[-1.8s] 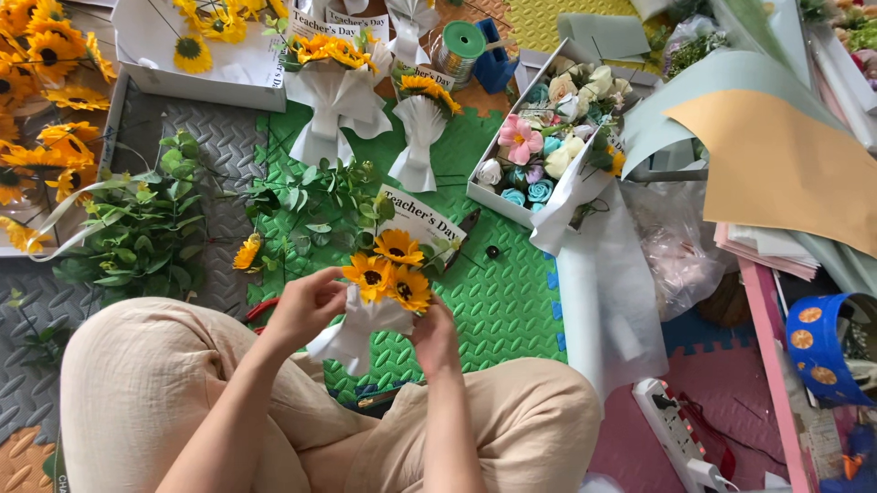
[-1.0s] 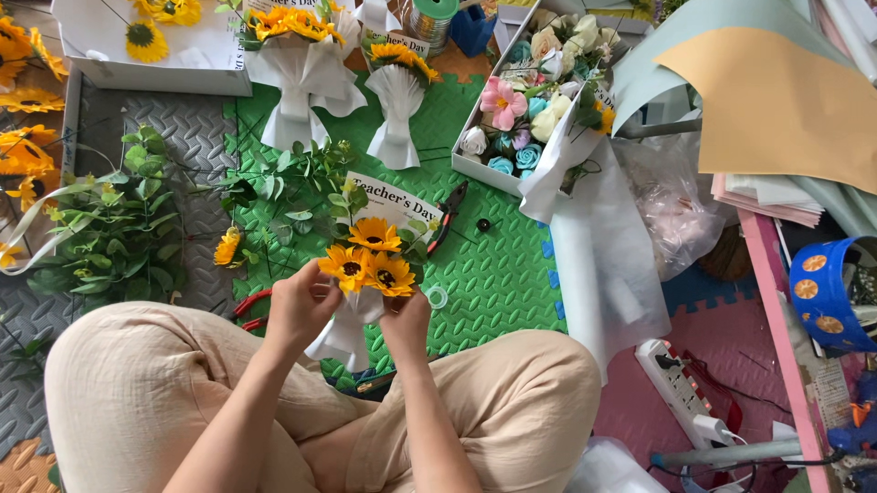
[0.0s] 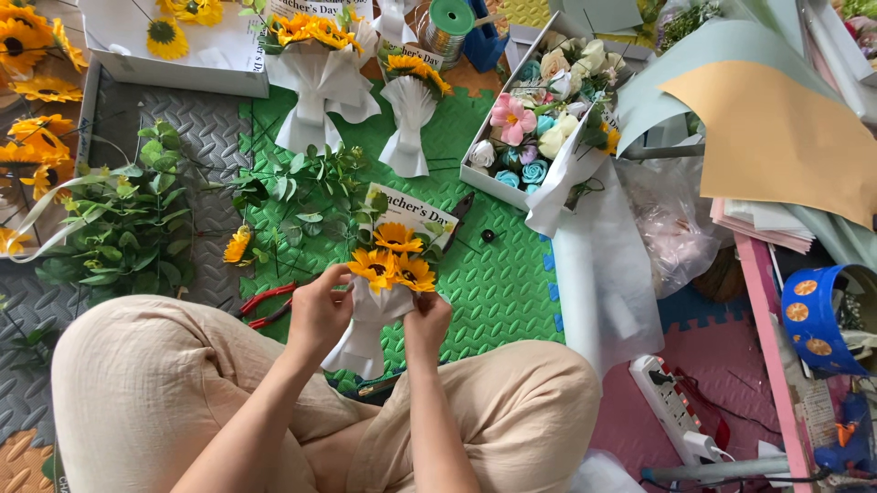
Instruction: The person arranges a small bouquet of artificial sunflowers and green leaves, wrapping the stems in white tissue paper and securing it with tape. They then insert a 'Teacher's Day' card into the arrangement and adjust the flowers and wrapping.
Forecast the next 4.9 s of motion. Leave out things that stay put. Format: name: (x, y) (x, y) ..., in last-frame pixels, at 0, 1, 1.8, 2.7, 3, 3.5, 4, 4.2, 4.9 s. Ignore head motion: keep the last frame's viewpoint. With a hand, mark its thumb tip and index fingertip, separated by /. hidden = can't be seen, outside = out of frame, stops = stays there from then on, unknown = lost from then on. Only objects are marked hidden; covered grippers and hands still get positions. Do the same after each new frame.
sunflower bouquet with white wrap and Teacher's Day card: (388, 273) (387, 276) (373, 257) (378, 270) (385, 264) (370, 272) (365, 267) (361, 265) (404, 244)
left hand: (350, 297)/(357, 269) (349, 290)/(357, 271) (319, 276)/(308, 244) (351, 236)/(344, 207) (331, 250)/(321, 221) (311, 248)/(300, 222) (311, 248)/(301, 235) (319, 246)/(294, 219) (392, 319)/(389, 276)
right hand: (406, 286)/(403, 296) (416, 279)/(413, 267) (360, 315)/(364, 285) (370, 329)/(390, 278) (380, 321)/(377, 292) (366, 331)/(363, 305) (358, 332)/(354, 306) (358, 329)/(353, 315) (507, 293)/(539, 248)

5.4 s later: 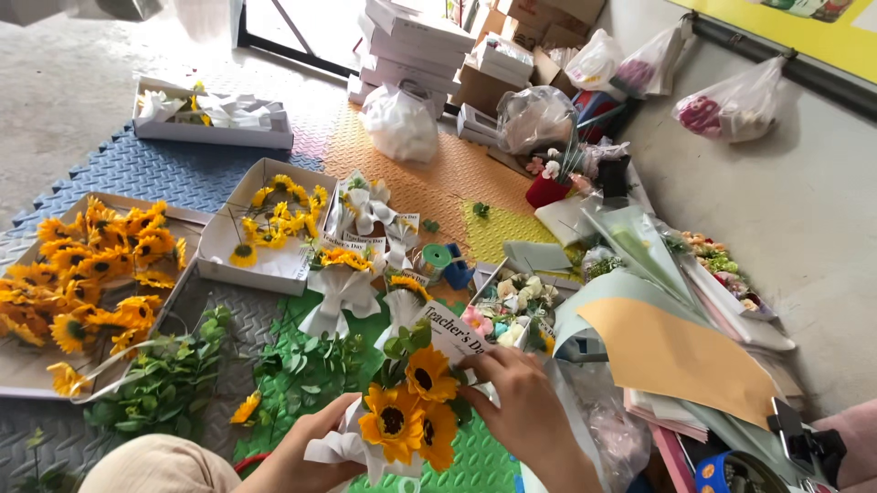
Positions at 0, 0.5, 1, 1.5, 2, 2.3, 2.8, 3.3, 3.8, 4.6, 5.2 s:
sunflower bouquet with white wrap and Teacher's Day card: (411, 403) (391, 386) (390, 391) (377, 389) (373, 386) (377, 388) (377, 386) (375, 401) (375, 395) (375, 388) (375, 387)
left hand: (378, 461)/(383, 412) (351, 447)/(356, 414) (348, 460)/(360, 428) (328, 464)/(331, 441) (330, 464)/(328, 438) (332, 469)/(330, 435) (332, 460)/(332, 436) (329, 466)/(342, 438) (328, 461)/(338, 437) (332, 459)/(343, 424) (333, 454)/(342, 426)
right hand: (460, 389)/(458, 369) (463, 393)/(462, 393) (473, 380)/(468, 376) (472, 384)/(473, 388) (466, 402)/(465, 407) (455, 400)/(458, 403) (465, 406)/(461, 411) (479, 411)/(476, 357) (450, 400)/(449, 381) (429, 400)/(447, 367) (431, 391)/(437, 366)

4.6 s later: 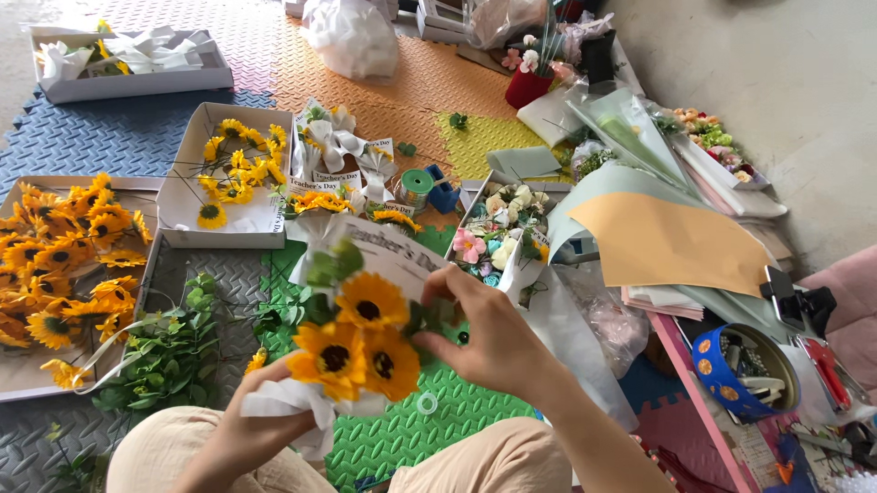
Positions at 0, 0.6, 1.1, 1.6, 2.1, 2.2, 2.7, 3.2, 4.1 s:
sunflower bouquet with white wrap and Teacher's Day card: (359, 337) (358, 337) (362, 341) (356, 339) (349, 338) (350, 340) (378, 344) (370, 350) (368, 354)
left hand: (332, 410)/(337, 375) (330, 406)/(335, 378) (335, 413)/(335, 383) (323, 408)/(324, 379) (319, 409)/(320, 388) (323, 414)/(321, 390) (337, 407)/(340, 366) (338, 415)/(344, 381) (332, 411)/(339, 385)
right hand: (415, 341)/(428, 306) (416, 332)/(418, 306) (415, 322)/(426, 303) (414, 320)/(410, 318) (406, 333)/(402, 319) (403, 324)/(405, 320) (421, 306)/(411, 292) (421, 334)/(401, 285) (403, 328)/(401, 301)

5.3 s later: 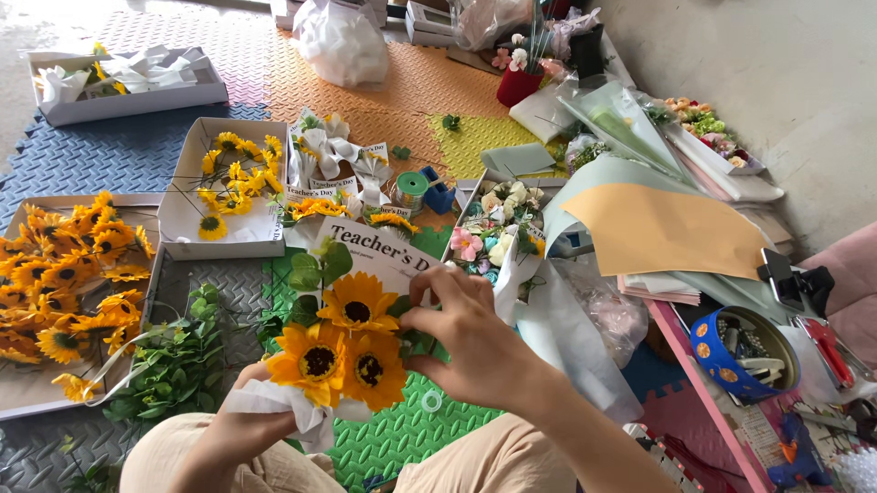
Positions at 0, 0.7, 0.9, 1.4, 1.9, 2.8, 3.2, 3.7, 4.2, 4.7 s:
sunflower bouquet with white wrap and Teacher's Day card: (348, 341) (352, 351) (359, 352) (355, 349) (346, 346) (353, 350) (360, 353) stops
left hand: (317, 410)/(316, 378) (325, 412)/(324, 394) (331, 414)/(336, 379) (324, 416)/(327, 393) (312, 420)/(305, 385) (319, 421)/(317, 395) (325, 423)/(328, 392) (328, 424)/(331, 393) stops
right hand: (405, 368)/(403, 329) (401, 348)/(403, 335) (409, 352)/(401, 334) (406, 349)/(406, 314) (406, 354)/(412, 336) (437, 340)/(416, 345) (413, 327)/(428, 345) (427, 351)/(419, 347) (419, 359)/(416, 346) (413, 369)/(409, 365)

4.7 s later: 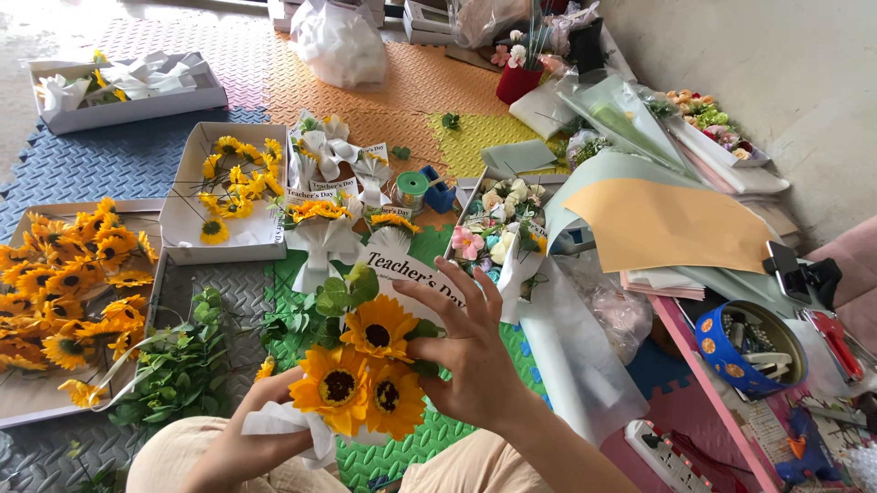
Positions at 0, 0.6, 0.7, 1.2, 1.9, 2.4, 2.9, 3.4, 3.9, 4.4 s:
sunflower bouquet with white wrap and Teacher's Day card: (366, 360) (359, 353) (362, 350) (360, 345) (369, 336) (360, 325) (376, 334) (381, 335) (385, 341) (389, 345)
left hand: (337, 424)/(341, 396) (320, 426)/(302, 378) (320, 428)/(299, 375) (321, 424)/(298, 371) (360, 404)/(352, 379) (367, 388)/(364, 366) (346, 349)/(342, 350) (365, 354)/(360, 359) (359, 362)/(347, 358) (351, 378)/(331, 367)
right hand: (414, 370)/(410, 366) (430, 356)/(422, 357) (430, 354)/(425, 359) (443, 381)/(439, 363) (411, 379)/(407, 374) (372, 414)/(379, 359) (366, 427)/(372, 400) (362, 430)/(373, 407) (360, 432)/(371, 399) (366, 434)/(375, 399)

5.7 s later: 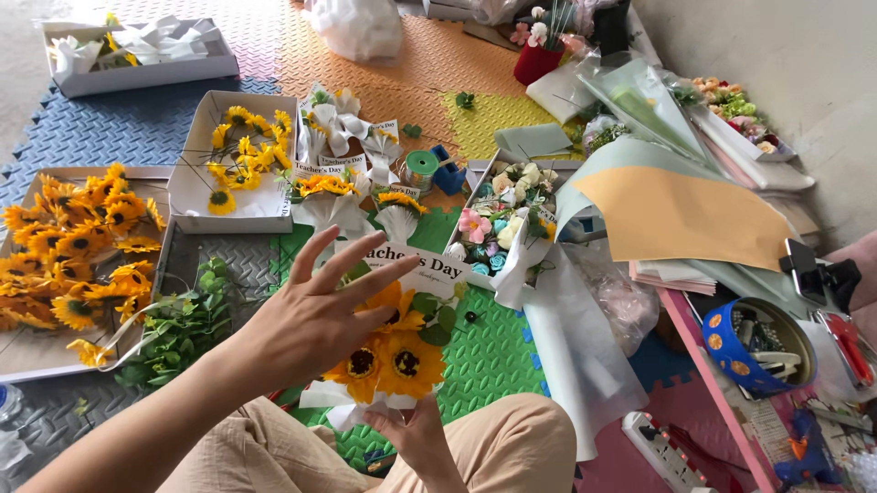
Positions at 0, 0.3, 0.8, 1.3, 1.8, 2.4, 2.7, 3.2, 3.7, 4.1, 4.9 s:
sunflower bouquet with white wrap and Teacher's Day card: (388, 342) (392, 343) (392, 342) (387, 348) (388, 352) (409, 347) (411, 346) (404, 341) (410, 341) (423, 350) (405, 364)
left hand: (378, 327)/(384, 314) (383, 324)/(386, 322) (387, 331)/(379, 324) (381, 350)/(406, 303) (382, 325)/(380, 316) (383, 335)/(376, 347) (391, 331)/(399, 328) (386, 325)/(404, 324) (392, 320)/(438, 306) (355, 351)/(336, 276) (382, 402)/(359, 400)
right hand: (361, 414)/(375, 382) (359, 418)/(371, 387) (361, 419)/(375, 414) (364, 414)/(380, 377) (377, 412)/(399, 368) (373, 412)/(390, 368) (382, 410)/(397, 371) (379, 408)/(387, 374) (378, 407)/(388, 375) (381, 406)/(397, 368) (444, 338)/(439, 308)

